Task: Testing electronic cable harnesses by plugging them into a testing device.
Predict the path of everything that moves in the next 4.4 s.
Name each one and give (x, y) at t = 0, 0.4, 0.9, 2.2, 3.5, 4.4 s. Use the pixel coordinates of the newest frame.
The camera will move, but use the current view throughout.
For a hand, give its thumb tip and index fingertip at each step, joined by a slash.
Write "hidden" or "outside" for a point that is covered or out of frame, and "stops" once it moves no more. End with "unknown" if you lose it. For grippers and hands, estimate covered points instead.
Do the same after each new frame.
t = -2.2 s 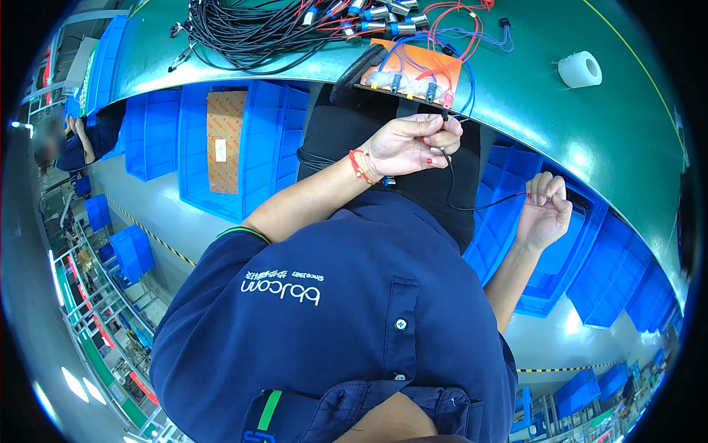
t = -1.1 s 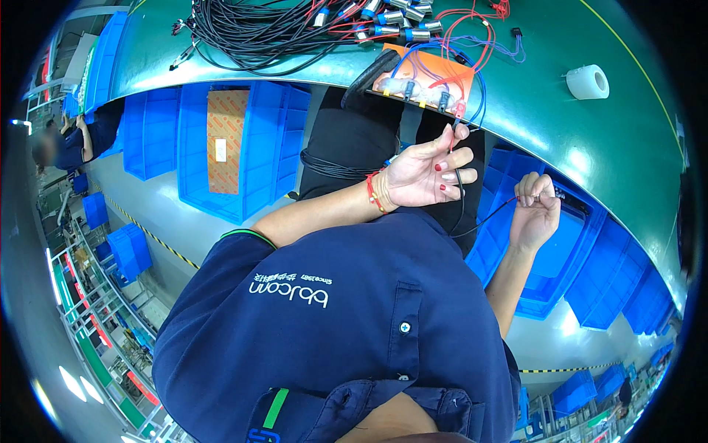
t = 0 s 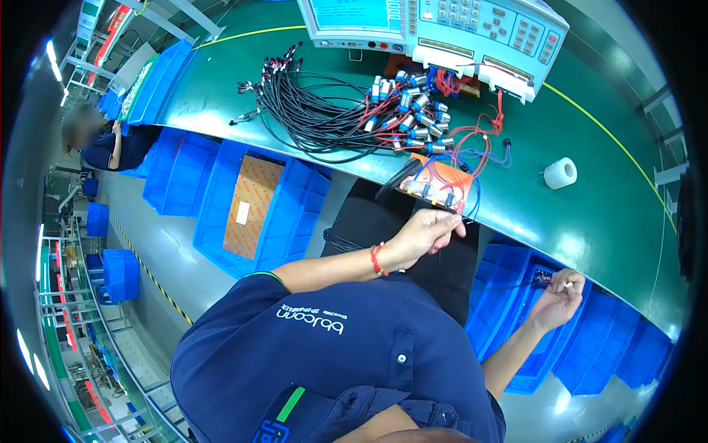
black cable harness with metal button: (473, 287) (405, 193) hidden hidden hidden hidden
black cable harness with metal button: hidden hidden hidden (421, 250) (445, 286) (449, 276)
left hand: (456, 215)/(461, 236) (274, 125)/(295, 125) (312, 170)/(324, 173) (374, 241)/(382, 242) (447, 222)/(455, 229) (454, 214)/(461, 222)
right hand: (573, 284)/(569, 285) (556, 215)/(549, 214) (417, 72)/(412, 82) (508, 261)/(497, 258) (529, 265)/(526, 261) (537, 270)/(535, 269)

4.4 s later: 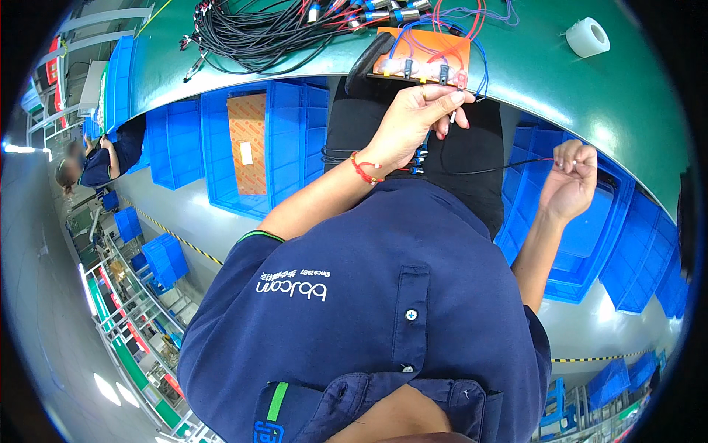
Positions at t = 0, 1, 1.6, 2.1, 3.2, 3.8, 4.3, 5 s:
black cable harness with metal button: (470, 173) (333, 89) hidden hidden hidden hidden hidden hidden
black cable harness with metal button: hidden hidden hidden (372, 152) (455, 151) (462, 131) (473, 207) (470, 180)
left hand: (458, 92)/(471, 102) (173, 69)/(202, 52) (307, 101)/(320, 102) (385, 152)/(381, 148) (371, 143)/(376, 148) (382, 127)/(391, 120) (434, 113)/(452, 115) (462, 106)/(474, 112)
right hand: (580, 162)/(577, 162) (585, 90)/(583, 93) outside (363, 111)/(352, 92) (572, 152)/(563, 152) (581, 178)/(571, 169) (593, 184)/(587, 183) (588, 186)/(581, 180)

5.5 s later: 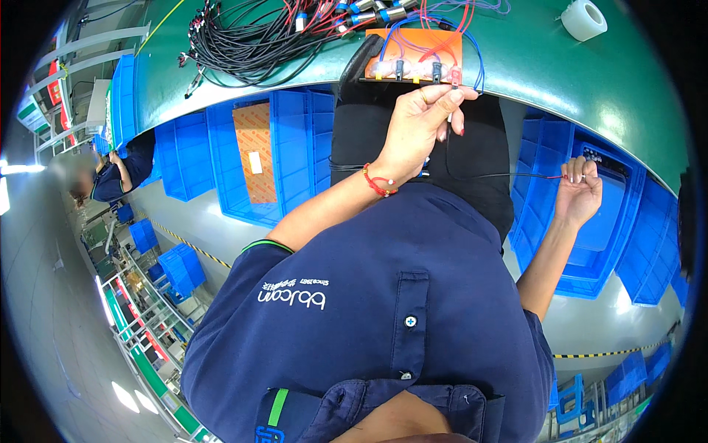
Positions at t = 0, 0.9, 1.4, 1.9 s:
black cable harness with metal button: (478, 176) (479, 200) (294, 61) hidden
left hand: (459, 94)/(474, 99) (452, 100)/(466, 125) (122, 98)/(137, 76) (369, 173)/(368, 153)
right hand: (590, 176)/(587, 176) (609, 182)/(607, 165) outside outside

